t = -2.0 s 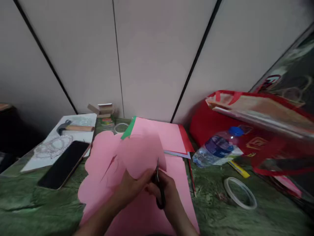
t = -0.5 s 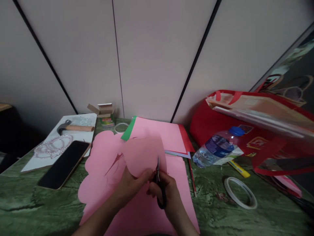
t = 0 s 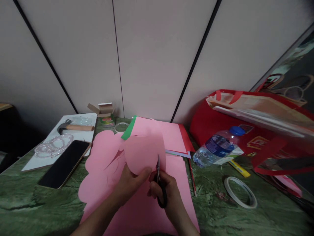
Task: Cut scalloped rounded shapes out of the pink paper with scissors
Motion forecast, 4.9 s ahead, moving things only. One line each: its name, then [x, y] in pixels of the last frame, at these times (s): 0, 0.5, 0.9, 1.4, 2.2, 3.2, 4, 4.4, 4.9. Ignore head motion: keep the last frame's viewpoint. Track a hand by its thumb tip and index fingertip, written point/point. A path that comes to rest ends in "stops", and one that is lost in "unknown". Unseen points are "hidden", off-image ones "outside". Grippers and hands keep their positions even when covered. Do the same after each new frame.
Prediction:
left hand: [150, 168]/[151, 173] [149, 167]/[149, 175] [153, 169]/[152, 178] [152, 170]/[152, 181] unknown

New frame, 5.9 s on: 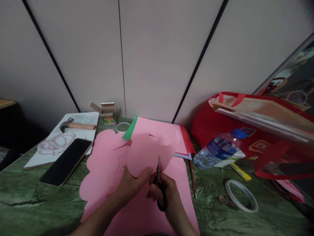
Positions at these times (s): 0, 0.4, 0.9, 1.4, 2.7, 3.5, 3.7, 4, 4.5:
left hand: [151, 169]/[151, 181] [150, 169]/[151, 173] [148, 167]/[149, 168] [149, 166]/[149, 169] [154, 169]/[156, 166] [154, 170]/[155, 163] [155, 170]/[155, 163] [154, 170]/[154, 161] [155, 171]/[156, 164]

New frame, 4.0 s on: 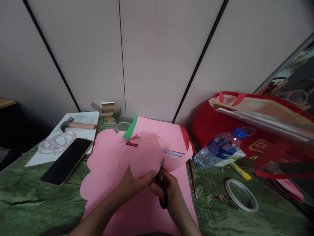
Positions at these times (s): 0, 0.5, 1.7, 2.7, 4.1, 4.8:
rounded pink paper piece: [147, 155] [147, 155] [146, 154] [146, 153] [141, 153] [146, 156]
left hand: [154, 169]/[154, 160] [155, 170]/[157, 164] [152, 168]/[152, 171] [149, 166]/[148, 169] [148, 163]/[145, 170] [152, 168]/[152, 161]
right hand: [148, 188]/[154, 183] [148, 189]/[154, 183] [150, 184]/[153, 183] [150, 184]/[153, 184] [147, 190]/[149, 189] [147, 187]/[153, 182]

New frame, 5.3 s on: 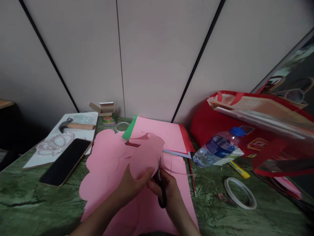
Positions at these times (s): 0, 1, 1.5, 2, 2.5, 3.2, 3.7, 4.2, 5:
left hand: [152, 167]/[150, 158] [151, 168]/[149, 174] [151, 167]/[148, 176] [149, 165]/[146, 173] [148, 164]/[146, 173] [152, 166]/[150, 160] [152, 166]/[150, 157] [151, 165]/[152, 172] [147, 162]/[145, 170]
right hand: [145, 186]/[151, 181] [148, 183]/[152, 182] stops

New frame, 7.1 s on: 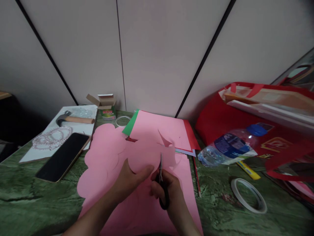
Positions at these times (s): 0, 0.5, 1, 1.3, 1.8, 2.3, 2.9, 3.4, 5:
left hand: [152, 166]/[152, 172] [150, 164]/[150, 163] [148, 160]/[147, 169] [149, 162]/[148, 162] [153, 166]/[153, 163] [154, 166]/[155, 164] [154, 166]/[153, 176] [154, 166]/[154, 177] [155, 168]/[155, 170]
right hand: [151, 184]/[153, 181] [151, 185]/[153, 184] [148, 185]/[151, 187] [147, 188]/[149, 188] [148, 185]/[154, 181] [148, 183]/[154, 182] [147, 183]/[152, 182] [150, 181]/[151, 182] [146, 185]/[152, 178]

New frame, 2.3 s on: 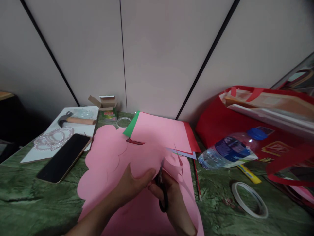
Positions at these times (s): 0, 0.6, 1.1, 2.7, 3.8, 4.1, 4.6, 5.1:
left hand: [155, 168]/[156, 166] [155, 169]/[154, 178] [155, 169]/[155, 179] [156, 170]/[157, 173] unknown

